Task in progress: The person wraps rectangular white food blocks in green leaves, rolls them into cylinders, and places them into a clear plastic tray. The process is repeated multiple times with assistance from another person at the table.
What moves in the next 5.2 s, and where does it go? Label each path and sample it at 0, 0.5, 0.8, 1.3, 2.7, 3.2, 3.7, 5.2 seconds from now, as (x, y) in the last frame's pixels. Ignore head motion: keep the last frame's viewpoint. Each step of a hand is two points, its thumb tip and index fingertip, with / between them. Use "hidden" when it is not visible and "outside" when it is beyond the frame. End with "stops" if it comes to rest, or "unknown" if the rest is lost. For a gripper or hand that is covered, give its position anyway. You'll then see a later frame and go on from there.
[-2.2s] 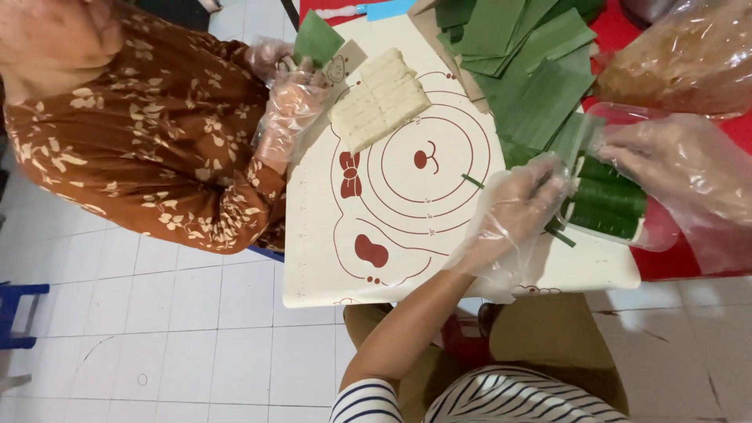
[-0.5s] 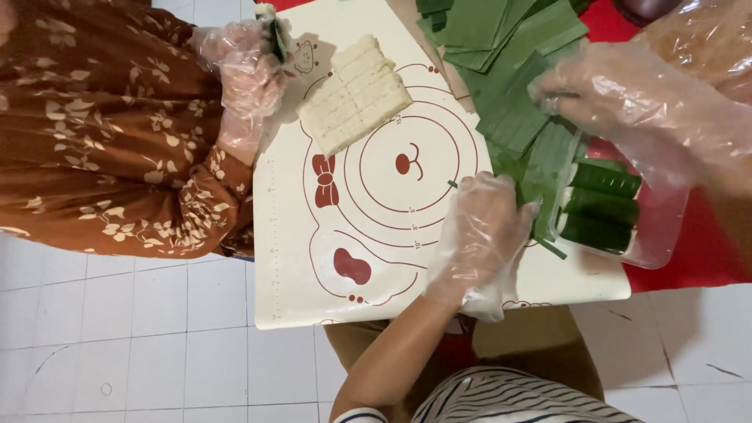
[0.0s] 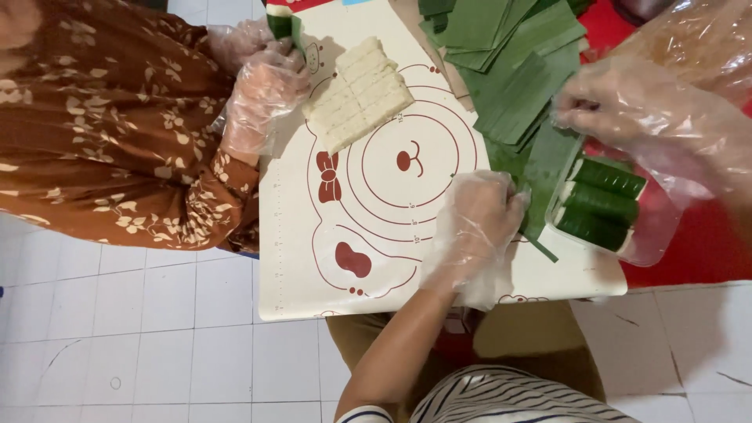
green leaf wrapper piece: hidden (488, 72) (462, 90) (444, 102) (436, 202) (439, 200) (439, 197) (449, 210)
left hand: (526, 192)/(506, 210) (505, 163)/(481, 179) (483, 153)/(473, 178) (448, 158)/(428, 142) (433, 254)/(420, 238) (436, 252)/(425, 237) (437, 251)/(427, 236) (384, 207)/(372, 200)
right hand: (567, 123)/(552, 112) (507, 92)/(512, 60) (488, 94)/(448, 63) (467, 118)/(456, 93) (415, 113)/(399, 92) (408, 117)/(393, 92) (393, 129)/(388, 100) (356, 194)/(351, 177)

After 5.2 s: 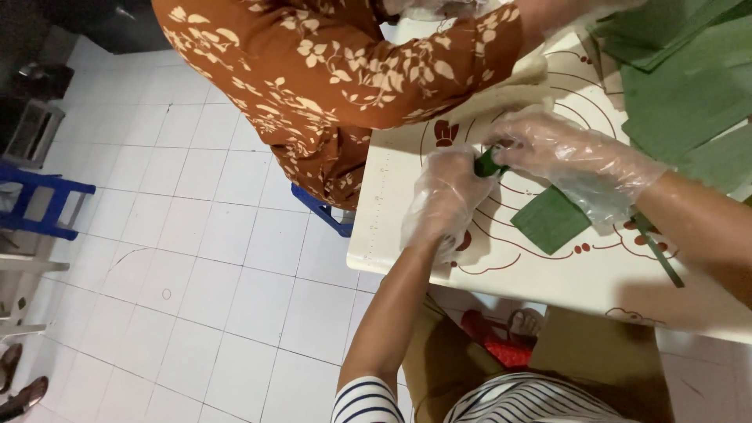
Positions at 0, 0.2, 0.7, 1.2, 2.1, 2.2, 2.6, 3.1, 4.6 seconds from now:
green leaf wrapper piece: (552, 219) (552, 219) (552, 219) (552, 219) (552, 219) (552, 219) (552, 219) (576, 201) (573, 207)
leaf-wrapped roll: (489, 162) (493, 162) (609, 113) outside outside outside outside hidden hidden
left hand: (492, 188)/(480, 179) (496, 189)/(486, 173) (626, 133)/(601, 99) outside (724, 268)/outside (729, 266)/outside (740, 261)/outside (542, 221)/(542, 201) (518, 221)/(522, 202)
right hand: (491, 161)/(484, 145) (496, 170)/(483, 156) (610, 112)/(598, 102) outside outside outside outside (591, 129)/(581, 94) (496, 112)/(496, 90)

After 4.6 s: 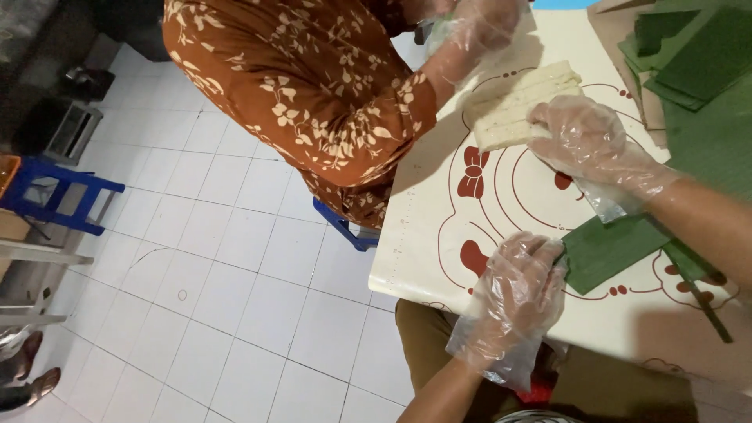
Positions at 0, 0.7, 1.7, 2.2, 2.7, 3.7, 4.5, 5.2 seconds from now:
green leaf wrapper piece: (611, 248) (614, 244) (609, 243) (610, 242) (592, 247) (569, 242) (574, 238) (565, 226)
white rectangular food block: (552, 119) (555, 120) (551, 120) (552, 122) (563, 144) (566, 260) (570, 255) (559, 245)
left hand: (552, 259)/(559, 241) (558, 261)/(559, 240) (558, 269)/(558, 243) (564, 268)/(562, 245) (575, 307)/(579, 279) (554, 296)/(550, 306) (558, 280)/(556, 276) (566, 288)/(560, 251)
right hand: (530, 143)/(531, 121) (536, 138)/(536, 123) (536, 131)/(537, 126) (544, 141)/(533, 134) (567, 158)/(562, 131) (591, 278)/(557, 239) (585, 270)/(562, 234) (579, 270)/(559, 243)

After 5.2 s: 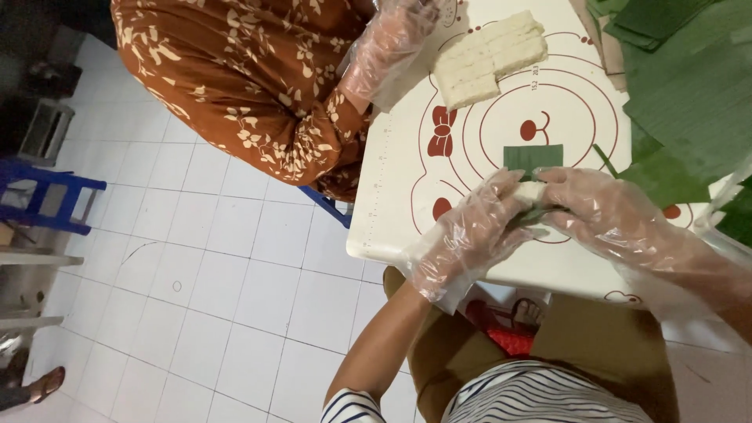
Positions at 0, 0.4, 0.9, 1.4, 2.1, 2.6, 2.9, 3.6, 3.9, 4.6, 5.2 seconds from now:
green leaf wrapper piece: (533, 170) (533, 171) (533, 170) (531, 171) (529, 165) (533, 187) (527, 177) (522, 184) (524, 185) stops
left hand: (536, 231)/(529, 195) (530, 225)/(531, 191) (521, 218)/(527, 190) (515, 218)/(528, 187) (530, 186)/(529, 191) (524, 186)/(523, 179) (522, 187)/(531, 184) (522, 215)/(524, 190) (514, 216)/(512, 186) (513, 200)/(516, 189) (527, 226)/(513, 180)
right hand: (550, 216)/(530, 191) (557, 213)/(530, 201) (567, 204)/(538, 196) (565, 209)/(539, 194) (550, 183)/(543, 178) (557, 184)/(529, 166) (555, 188)/(531, 168) (539, 213)/(515, 186) (543, 211)/(531, 171) (542, 216)/(527, 165) (573, 209)/(539, 169)

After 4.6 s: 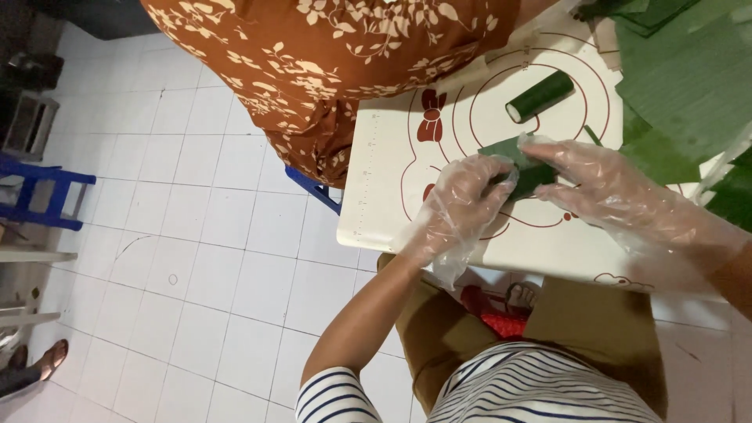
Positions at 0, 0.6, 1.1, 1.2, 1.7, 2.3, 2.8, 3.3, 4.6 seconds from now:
left hand: (508, 182)/(511, 171) (523, 209)/(508, 162) (511, 213)/(513, 184) (509, 212)/(513, 184) (512, 199)/(513, 192) (516, 202)/(516, 177) (520, 198)/(511, 188) (513, 185)/(503, 184) (510, 206)/(531, 165)
right hand: (537, 198)/(523, 146) (569, 190)/(534, 150) (540, 193)/(520, 161) (546, 191)/(523, 166) (547, 189)/(528, 164) (527, 189)/(514, 158) (538, 185)/(523, 161) (549, 176)/(536, 162) (530, 212)/(519, 175)

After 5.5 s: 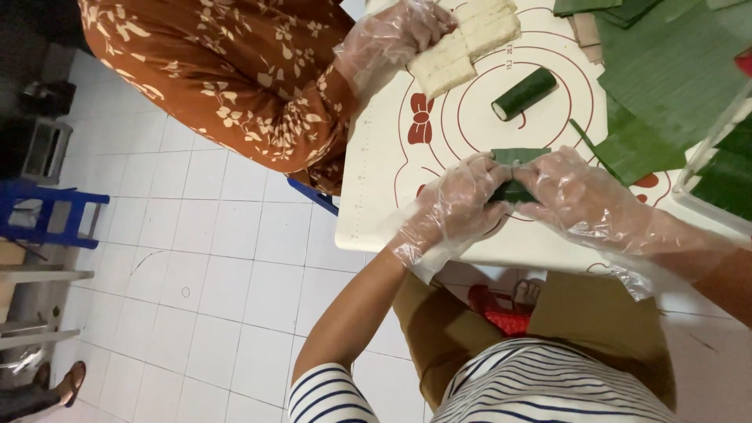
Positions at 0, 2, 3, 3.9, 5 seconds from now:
green leaf wrapper piece: (517, 176) (511, 176) (585, 169) outside outside
left hand: (508, 198)/(517, 171) (495, 174)/(499, 194) (583, 169)/(577, 150) (728, 128)/outside (712, 155)/outside
right hand: (518, 205)/(516, 174) (555, 202)/(539, 168) (590, 197)/(595, 145) outside outside

